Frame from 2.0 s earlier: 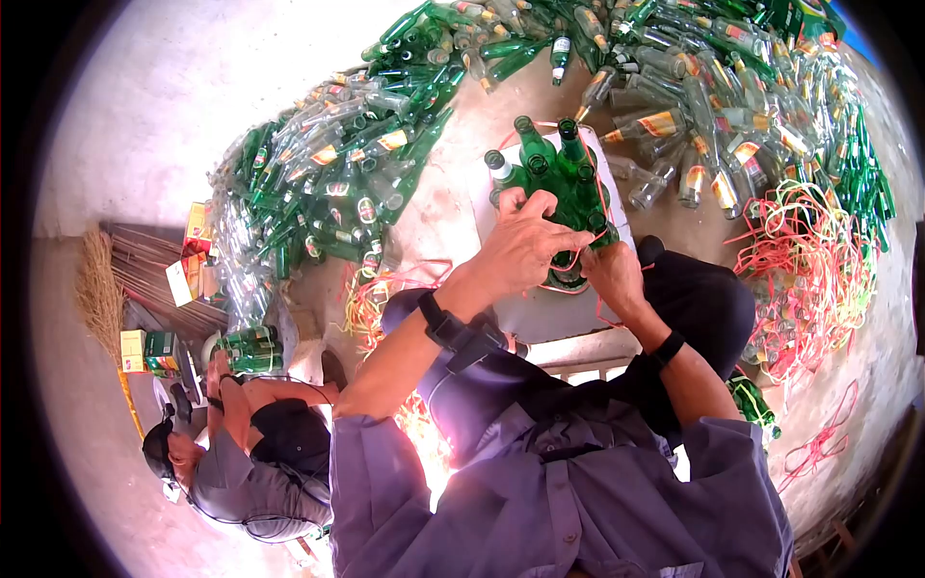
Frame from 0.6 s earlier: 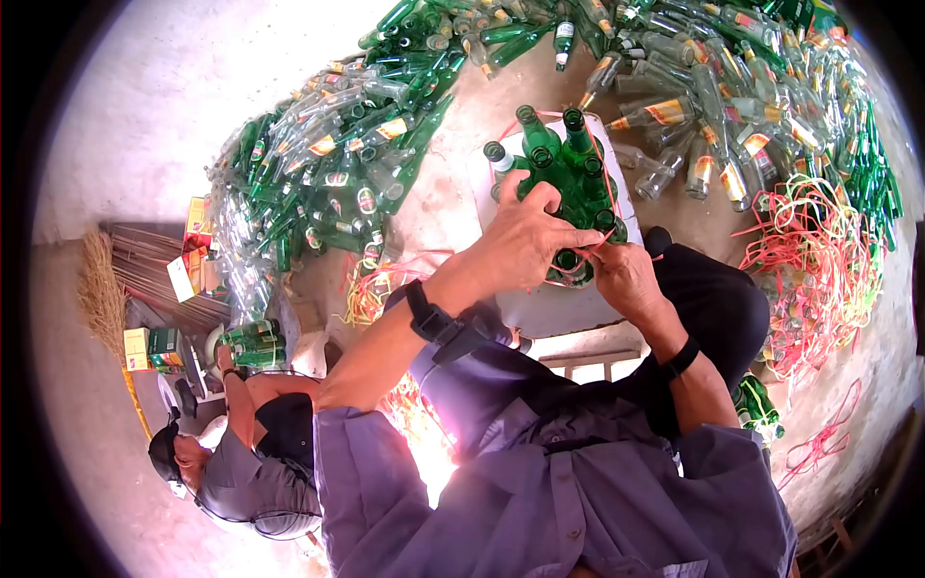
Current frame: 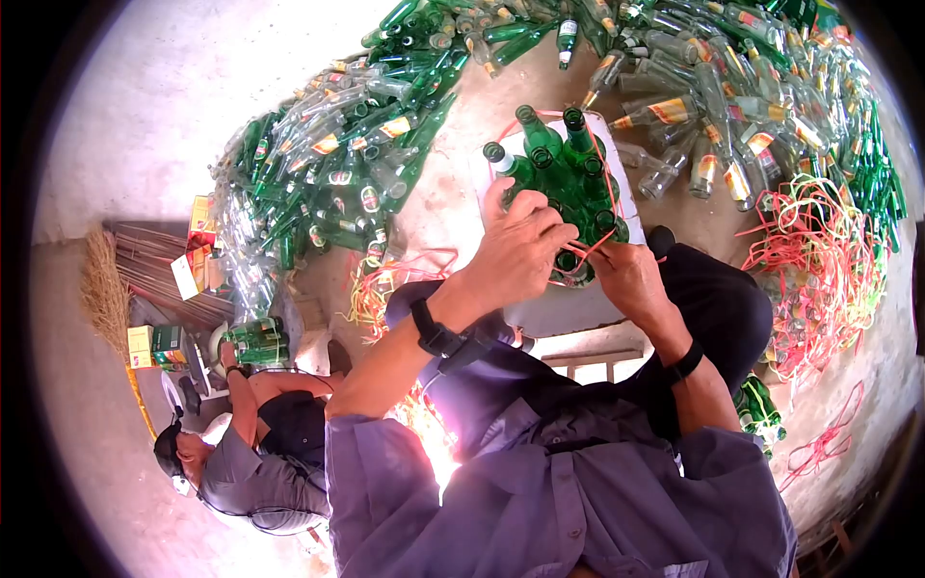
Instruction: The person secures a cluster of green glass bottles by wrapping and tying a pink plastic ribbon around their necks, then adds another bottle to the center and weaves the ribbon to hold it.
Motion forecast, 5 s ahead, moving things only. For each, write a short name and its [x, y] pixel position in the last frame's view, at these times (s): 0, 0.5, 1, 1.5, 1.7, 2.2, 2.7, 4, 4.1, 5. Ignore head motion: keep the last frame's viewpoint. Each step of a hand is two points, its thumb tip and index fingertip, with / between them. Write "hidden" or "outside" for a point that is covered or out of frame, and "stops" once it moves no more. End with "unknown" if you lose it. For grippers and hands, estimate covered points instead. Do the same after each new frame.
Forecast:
pink plastic ribbon: [587, 250] [579, 245] [578, 246] [581, 251] [588, 254] [583, 253] [584, 256] [606, 207] [603, 198] [595, 203]
left hand: [546, 247]/[572, 233] [529, 219]/[539, 209] [546, 184]/[552, 181] [538, 210]/[550, 188] [577, 285]/[588, 227] [573, 272]/[580, 226] [576, 271]/[576, 226] [583, 217]/[579, 207] [587, 215]/[586, 206] [565, 214]/[569, 199]
right hand: [591, 251]/[598, 251] [593, 253]/[599, 254] [592, 252]/[596, 256] [590, 264]/[606, 284] [589, 266]/[603, 285] [595, 281]/[610, 295] [600, 292]/[615, 302] [608, 191]/[624, 208] [611, 192]/[630, 208] [608, 197]/[604, 200]

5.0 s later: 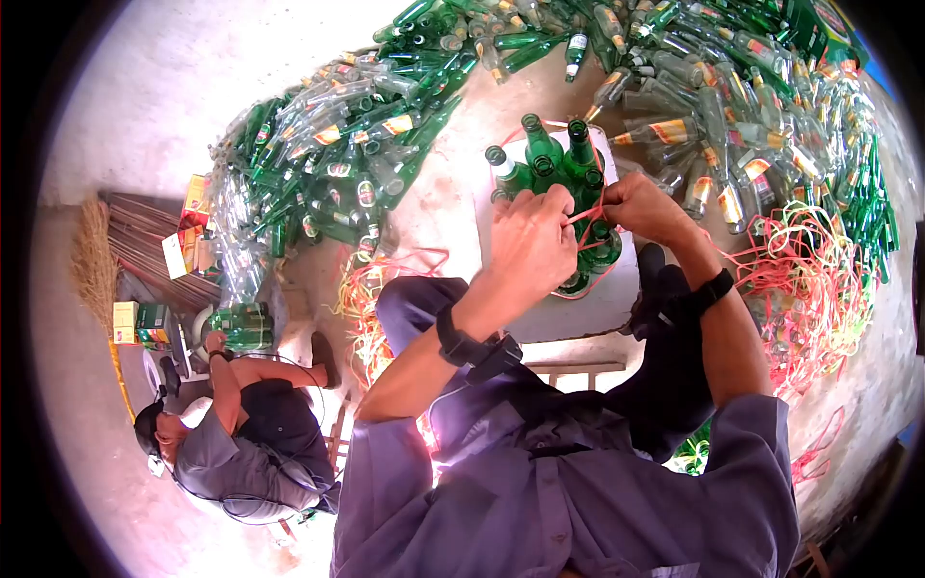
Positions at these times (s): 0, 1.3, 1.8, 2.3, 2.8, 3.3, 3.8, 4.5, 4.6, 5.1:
left hand: [562, 222]/[567, 208] [528, 204]/[538, 198] [578, 248]/[590, 209] [567, 250]/[587, 208] [566, 256]/[581, 214] [576, 265]/[582, 215] [584, 256]/[585, 213] [578, 253]/[580, 210] [576, 252]/[579, 210] [571, 247]/[573, 203]
right hand: [604, 209]/[600, 212] [604, 206]/[612, 208] [610, 210]/[624, 214] [620, 202]/[636, 210] [614, 194]/[629, 199] [618, 196]/[634, 201] [617, 199]/[635, 204] [622, 197]/[638, 203] [622, 196]/[638, 205] [626, 192]/[638, 194]

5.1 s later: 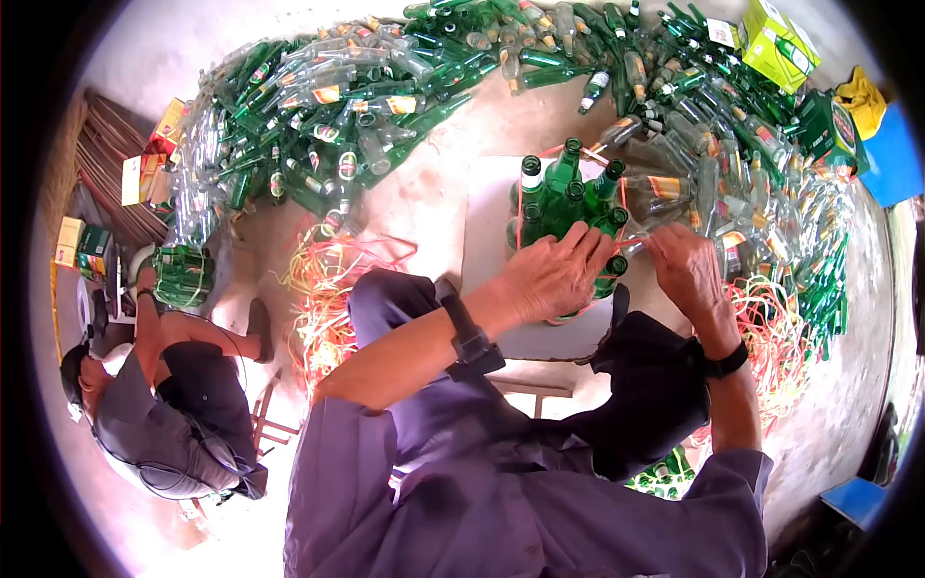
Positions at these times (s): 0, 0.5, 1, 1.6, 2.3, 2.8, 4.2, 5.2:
pink plastic ribbon: [623, 243] [612, 228] [610, 226] [614, 236] [613, 220] [620, 222] [602, 203] [621, 210]
left hand: [586, 276]/[601, 237] [588, 274]/[606, 243] [586, 278]/[605, 244] [605, 278]/[615, 235] [612, 231]/[609, 219] [614, 210]/[625, 194] [556, 175]/[564, 172] [606, 277]/[635, 214]
right hand: [650, 240]/[660, 244] [609, 200]/[624, 192] [614, 193]/[626, 191] [624, 202]/[619, 208] [610, 196]/[606, 205] [608, 195]/[607, 197] [628, 202]/[629, 209] [633, 213]/[644, 221]

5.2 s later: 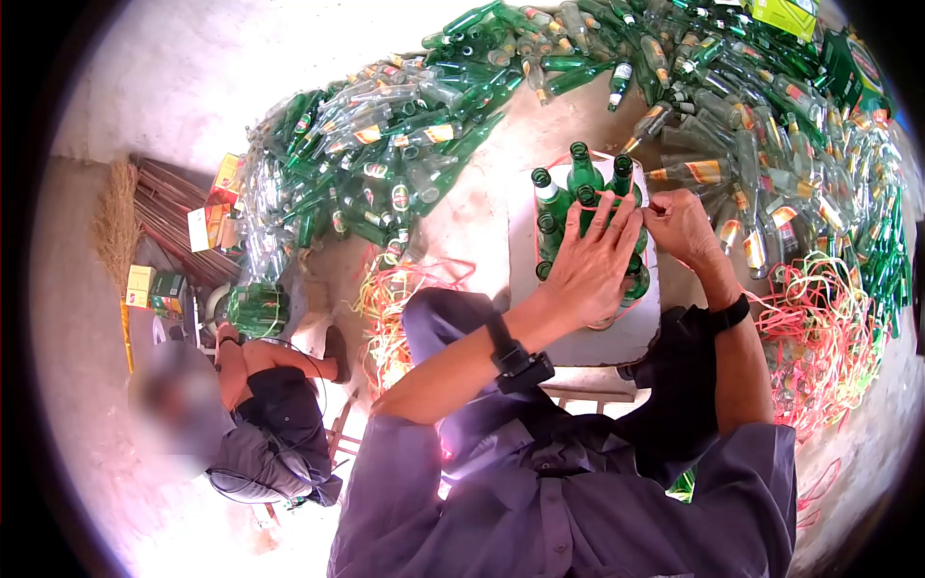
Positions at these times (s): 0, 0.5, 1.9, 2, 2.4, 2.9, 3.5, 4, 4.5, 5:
bundle of green glass bottles: [590, 231] [588, 231] [575, 230] [572, 228] [562, 216] stops
pink plastic ribbon: [634, 207] [623, 203] [607, 223] [601, 228] [587, 226] [601, 227] [601, 227] [601, 227] [608, 213] [612, 211]
left hand: [623, 278]/[638, 209] [600, 264]/[637, 223] [570, 282]/[526, 241] [552, 275]/[515, 226] [518, 237]/[488, 191] [586, 241]/[590, 186] [587, 225]/[597, 183] [589, 223]/[596, 185] [588, 221]/[595, 188] [588, 224]/[595, 196]
right hand: [647, 207]/[662, 214] [644, 206]/[654, 213] [637, 212]/[650, 217] [629, 221]/[642, 225] [611, 232]/[623, 242] [608, 237]/[614, 242] [605, 246]/[619, 254] [617, 252]/[626, 256] [627, 203]/[643, 207] [633, 185]/[634, 183]

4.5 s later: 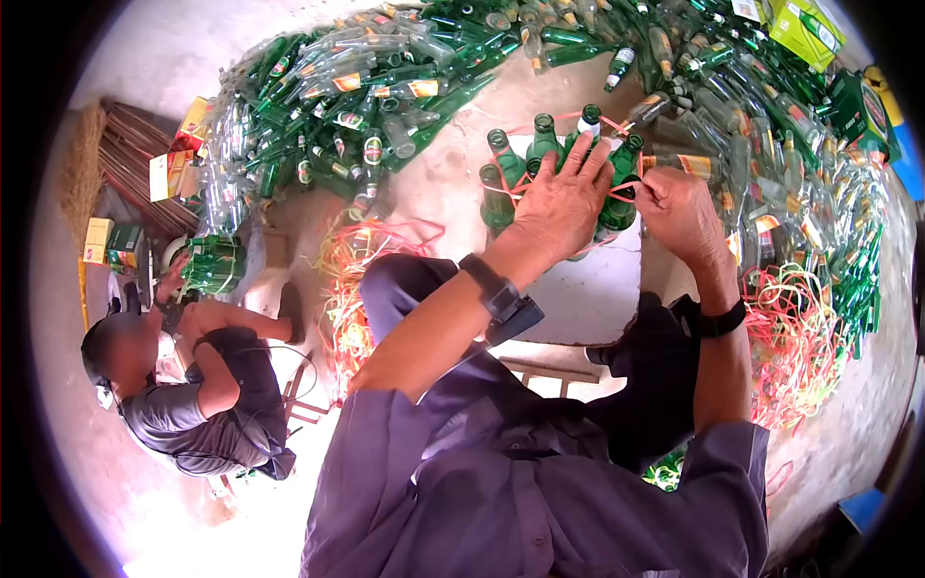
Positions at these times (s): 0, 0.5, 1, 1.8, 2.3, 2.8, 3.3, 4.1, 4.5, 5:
pink plastic ribbon: [620, 191] [620, 190] [626, 191] [626, 176] [626, 170] [623, 171] [618, 169] [617, 174] [621, 178] [623, 184]
left hand: [593, 195]/[604, 163] [593, 199]/[604, 171] [591, 206]/[609, 171] [604, 173]/[625, 133] [609, 168]/[627, 136] [592, 161]/[605, 141] [574, 148]/[585, 140] [589, 167]/[582, 133] [593, 193]/[602, 142] [578, 196]/[605, 156]
right hand: [641, 185]/[657, 191] [646, 167]/[647, 165] [653, 163]/[649, 159] [621, 174]/[626, 187] [641, 182]/[652, 196] [641, 188]/[636, 180] [640, 177]/[637, 177] [649, 185]/[665, 193] [656, 188]/[667, 197] [660, 183]/[674, 194]

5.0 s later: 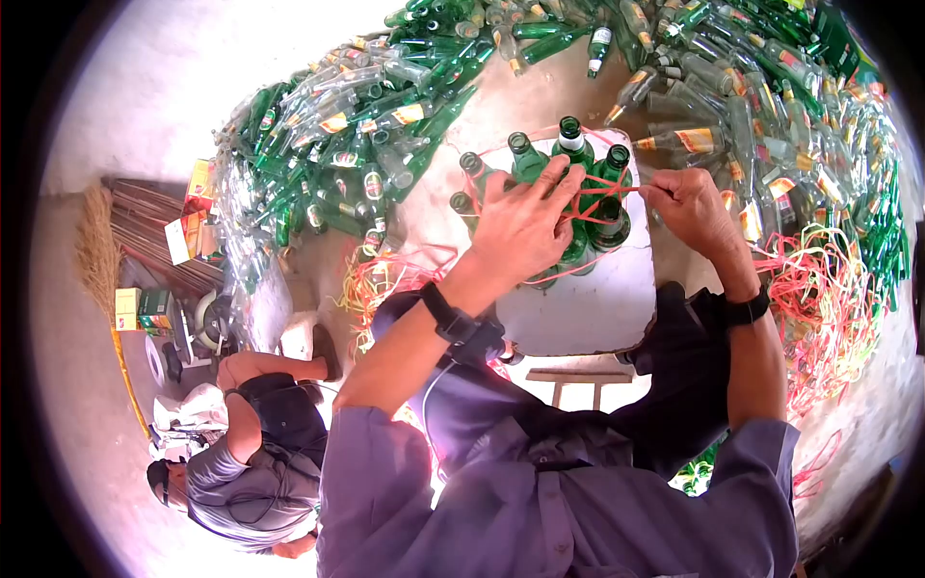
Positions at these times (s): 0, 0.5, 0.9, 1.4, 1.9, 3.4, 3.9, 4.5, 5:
bundle of green glass bottles: [543, 204] [542, 214] [542, 210] [543, 197] [554, 176] [550, 176] [552, 176] stops
pink plastic ribbon: [604, 194] [596, 197] [587, 203] [587, 207] [590, 214] [614, 229] [614, 205] [624, 187] [623, 182]
left hand: [559, 216]/[577, 169] [562, 244]/[573, 177] [524, 257]/[450, 211] [525, 236]/[478, 190] [523, 204]/[479, 143] [587, 222]/[601, 199] [607, 216]/[602, 206] [606, 215]/[600, 208] [599, 193]/[620, 165]
right hand: [644, 184]/[663, 192] [641, 190]/[663, 196] [646, 192]/[662, 197] [643, 218]/[659, 220] [628, 232]/[644, 243] [634, 243]/[646, 249] [629, 190]/[643, 190] [639, 175]/[635, 179] [625, 179]/[633, 188]

